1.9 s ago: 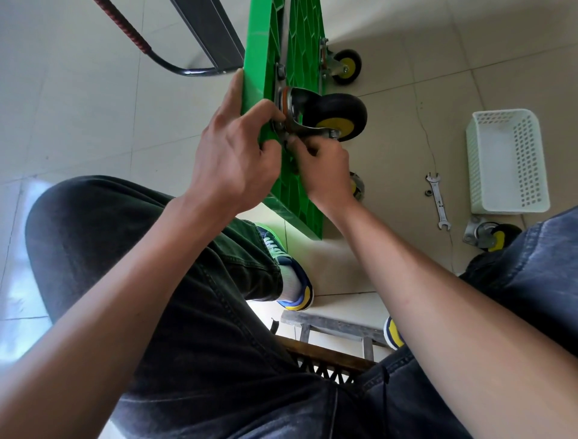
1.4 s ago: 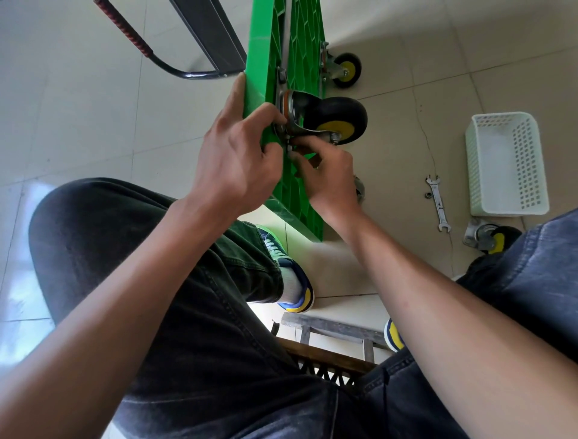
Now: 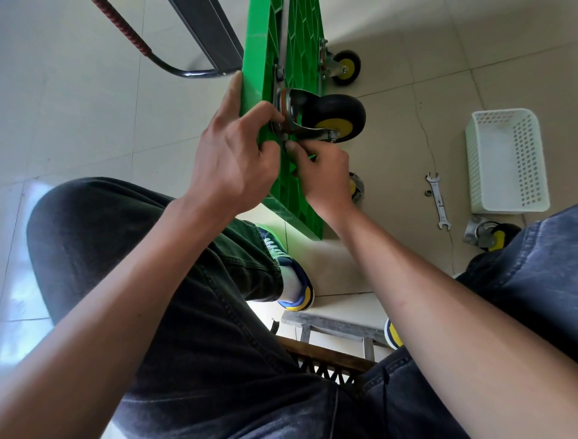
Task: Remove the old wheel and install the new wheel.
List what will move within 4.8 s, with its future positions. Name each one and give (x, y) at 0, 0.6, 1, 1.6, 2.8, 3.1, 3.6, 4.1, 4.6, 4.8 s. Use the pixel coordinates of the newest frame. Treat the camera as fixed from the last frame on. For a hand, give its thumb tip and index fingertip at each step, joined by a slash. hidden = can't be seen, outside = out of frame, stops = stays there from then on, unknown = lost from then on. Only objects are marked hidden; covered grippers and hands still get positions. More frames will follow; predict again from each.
small metal nut: (428, 193) (428, 193) (428, 193) (428, 193) (428, 193) (429, 188) (427, 156) (389, 74) (318, 69) (300, 80)
left hand: (266, 141)/(276, 126) (266, 142)/(277, 127) (267, 142)/(277, 125) (334, 150)/(339, 129) (400, 205)/(401, 198) (394, 206)/(396, 197) (397, 185)/(401, 173) (348, 114)/(359, 100) (272, 70)/(283, 60) (268, 69)/(280, 74)
right hand: (292, 142)/(291, 165) (296, 153)/(289, 146) (292, 148)/(286, 150) (342, 181)/(336, 178) (432, 191)/(433, 185) (430, 189)/(430, 191) (427, 157)/(430, 149) (387, 82)/(386, 74) (315, 76)/(317, 70) (298, 86)/(300, 80)

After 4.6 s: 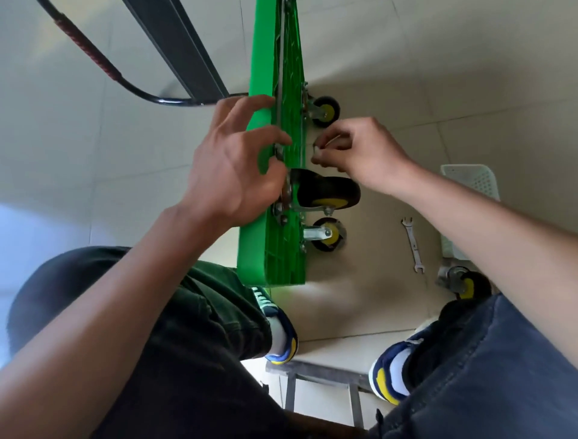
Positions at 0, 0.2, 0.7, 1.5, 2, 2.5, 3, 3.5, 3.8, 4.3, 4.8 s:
small metal nut: (316, 150) (296, 154) (290, 167) (285, 167) (285, 167) hidden hidden hidden hidden hidden hidden
left hand: (275, 160)/(285, 146) (272, 159)/(281, 158) (275, 176)/(283, 183) (274, 185)/(279, 199) (274, 183)/(278, 197) (274, 183)/(277, 197) (276, 182)/(278, 194) stops
right hand: (312, 155)/(315, 149) (293, 159)/(295, 153) (294, 173)/(291, 167) (286, 173)/(285, 169) (284, 169)/(285, 170) (286, 171)/(286, 173) (290, 174)/(288, 174) (281, 166)/(287, 172) (289, 174)/(288, 174) (289, 165)/(290, 167) (284, 167)/(295, 183)

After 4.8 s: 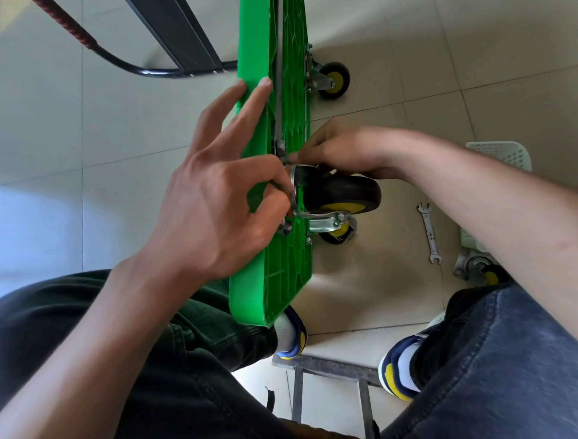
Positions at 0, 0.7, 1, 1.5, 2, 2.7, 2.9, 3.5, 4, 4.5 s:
left hand: (276, 189)/(286, 201) (276, 191)/(286, 202) (273, 191)/(283, 202) (271, 191)/(281, 203) (269, 193)/(281, 203) (269, 192)/(281, 200) (265, 195)/(279, 202) (270, 191)/(280, 200) (269, 189)/(281, 200) (270, 195)/(281, 208)
right hand: (287, 159)/(301, 179) (293, 169)/(292, 165) (284, 157)/(297, 178) (289, 167)/(288, 165) (282, 159)/(295, 173) (289, 161)/(289, 168) (287, 160)/(289, 170) (288, 168)/(284, 166) (281, 154)/(293, 172) (289, 160)/(289, 167)

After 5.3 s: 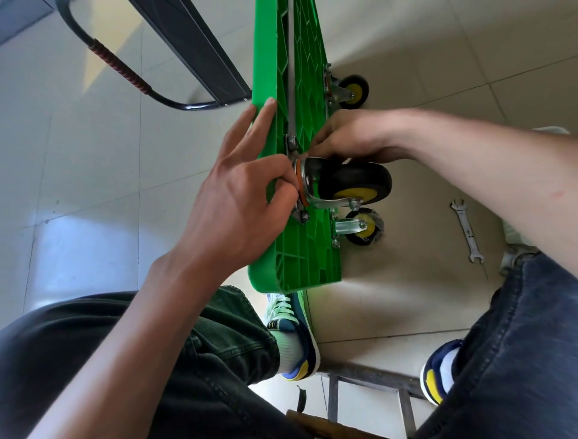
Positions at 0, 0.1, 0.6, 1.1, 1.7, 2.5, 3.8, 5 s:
right hand: (305, 164)/(308, 171) (307, 165)/(306, 169) (300, 155)/(304, 161) (306, 164)/(308, 171) (303, 158)/(305, 161) (300, 152)/(313, 175) (305, 161)/(303, 161) (306, 154)/(302, 159)

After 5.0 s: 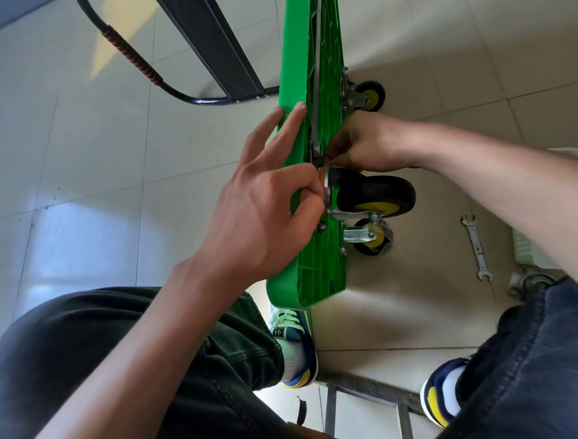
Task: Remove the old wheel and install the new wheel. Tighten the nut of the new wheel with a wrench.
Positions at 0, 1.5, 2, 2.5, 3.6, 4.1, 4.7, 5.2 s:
silver open-ended wrench: (477, 248) (477, 248) (477, 248) (467, 248) (451, 256) (365, 253) (341, 249) (338, 244)
left hand: (312, 189)/(314, 210) (526, 280)/(518, 266) (449, 278)/(452, 277) (442, 280)/(444, 284) (418, 296)/(438, 280) (306, 265)/(319, 237) (301, 243)/(305, 196) (300, 245)/(304, 198)
right hand: (326, 162)/(321, 167) (516, 209)/(505, 213) (484, 244)/(492, 239) (467, 253)/(473, 252) (444, 255)/(446, 234) (363, 259)/(361, 237) (341, 249)/(341, 228) (334, 250)/(336, 228)

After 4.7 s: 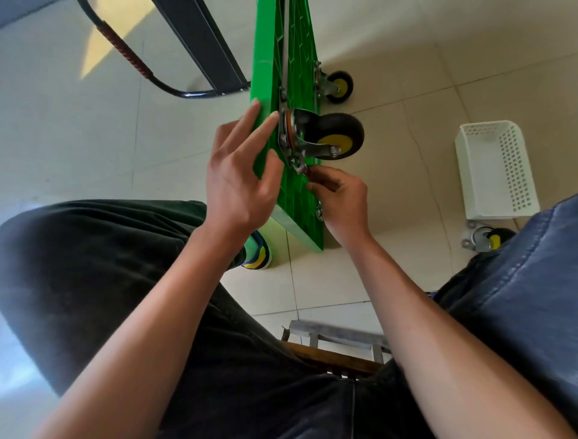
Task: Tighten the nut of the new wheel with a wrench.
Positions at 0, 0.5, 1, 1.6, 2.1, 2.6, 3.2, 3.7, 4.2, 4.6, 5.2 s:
silver open-ended wrench: (311, 188) (308, 186) (306, 193) (306, 200) (321, 206) (311, 188) (305, 187) (302, 199) (326, 200) (310, 187) (307, 197)
right hand: (310, 187)/(309, 170) (305, 190)/(306, 172) (300, 192)/(303, 178) (292, 173)/(297, 184) (306, 184)/(307, 186) (311, 181)/(307, 169) (300, 181)/(300, 169) (292, 170)/(295, 181) (310, 186)/(313, 178) (308, 181)/(305, 168) (297, 180)/(297, 171)

